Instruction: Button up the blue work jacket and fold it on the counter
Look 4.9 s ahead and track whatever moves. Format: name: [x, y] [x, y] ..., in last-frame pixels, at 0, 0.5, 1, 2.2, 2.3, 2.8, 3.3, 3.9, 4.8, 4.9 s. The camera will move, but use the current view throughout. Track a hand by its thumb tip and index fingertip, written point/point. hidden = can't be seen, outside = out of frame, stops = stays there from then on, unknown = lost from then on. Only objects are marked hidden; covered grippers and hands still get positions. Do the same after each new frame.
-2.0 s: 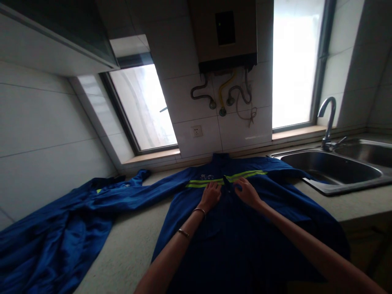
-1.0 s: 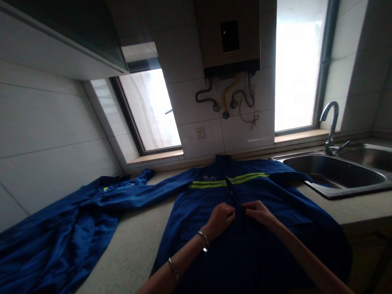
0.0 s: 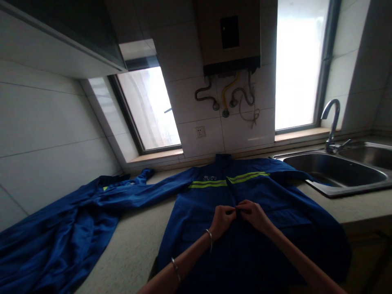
blue work jacket with yellow-green chest stripes: [239, 221] [239, 221] [240, 222] [243, 223] [244, 223] [249, 225] stops
left hand: [236, 212]/[239, 214] [235, 215]/[231, 204] [236, 216]/[231, 206] unknown
right hand: [242, 213]/[234, 209] [241, 213]/[233, 208] [242, 213]/[233, 208] [253, 251]/[251, 242] [259, 265]/[253, 249] [271, 259]/[264, 256] [279, 248]/[273, 246] [268, 226]/[261, 222] [255, 223]/[246, 215] [256, 222]/[246, 214]

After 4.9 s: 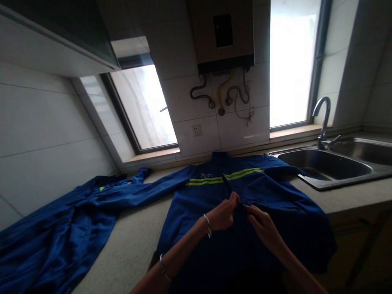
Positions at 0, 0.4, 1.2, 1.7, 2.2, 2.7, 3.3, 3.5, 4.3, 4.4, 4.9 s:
left hand: [233, 215]/[242, 206] [238, 213]/[238, 205] [239, 213]/[241, 197] [238, 209]/[237, 200] [238, 205]/[234, 194] [238, 207]/[231, 196] [233, 198]/[227, 196] [230, 193]/[227, 191] [265, 249]/[263, 229] [270, 256]/[258, 235] [208, 234]/[222, 222]
right hand: [248, 214]/[239, 208] [247, 214]/[239, 207] [242, 214]/[237, 206] [245, 210]/[240, 206] [243, 207]/[240, 207] [241, 209]/[238, 208] [240, 228]/[244, 211] [248, 245]/[244, 235] [268, 196]/[267, 181] [269, 196]/[267, 181] [271, 196]/[266, 187]

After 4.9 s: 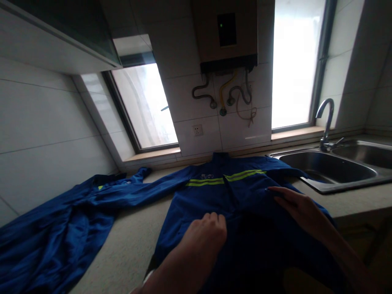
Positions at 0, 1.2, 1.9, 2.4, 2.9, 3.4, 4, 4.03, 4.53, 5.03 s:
left hand: [211, 238]/[224, 226] [247, 237]/[251, 233] [250, 223]/[248, 225] [247, 233]/[248, 233] [246, 215]/[249, 212] [246, 222]/[249, 215] [245, 217]/[250, 212] [245, 217]/[250, 212] [243, 213]/[244, 214] [244, 205]/[239, 213]
right hand: [276, 199]/[270, 190] [258, 222]/[252, 211] [263, 219]/[257, 205] [265, 227]/[254, 209] [263, 222]/[252, 209] [255, 219]/[247, 212] [253, 215]/[249, 216] [252, 215]/[249, 216] [253, 220]/[250, 220] [251, 213]/[250, 208]

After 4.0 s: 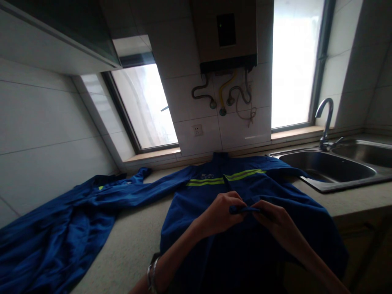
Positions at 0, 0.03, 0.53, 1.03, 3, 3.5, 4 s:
blue work jacket with yellow-green chest stripes: [243, 220] [242, 221] [239, 221] [239, 221] [234, 215] [232, 204] [233, 205]
left hand: [245, 216]/[250, 211] [245, 216]/[250, 211] [243, 212]/[244, 213] [244, 205]/[240, 213] [216, 180]/[217, 186] [225, 171]/[225, 172] [229, 178]/[228, 171]

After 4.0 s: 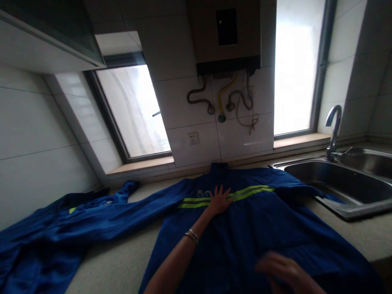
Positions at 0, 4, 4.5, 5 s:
left hand: [232, 199]/[229, 188] [153, 222]/[156, 214] [151, 222]/[152, 213] [158, 214]/[157, 213]
right hand: [267, 283]/[253, 269] [289, 177]/[293, 178] unknown

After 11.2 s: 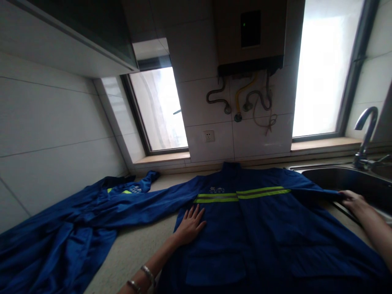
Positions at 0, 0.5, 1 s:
blue work jacket with yellow-green chest stripes: hidden [245, 232] [240, 225]
left hand: [205, 222]/[204, 209] [219, 201]/[216, 195] [226, 200]/[223, 192]

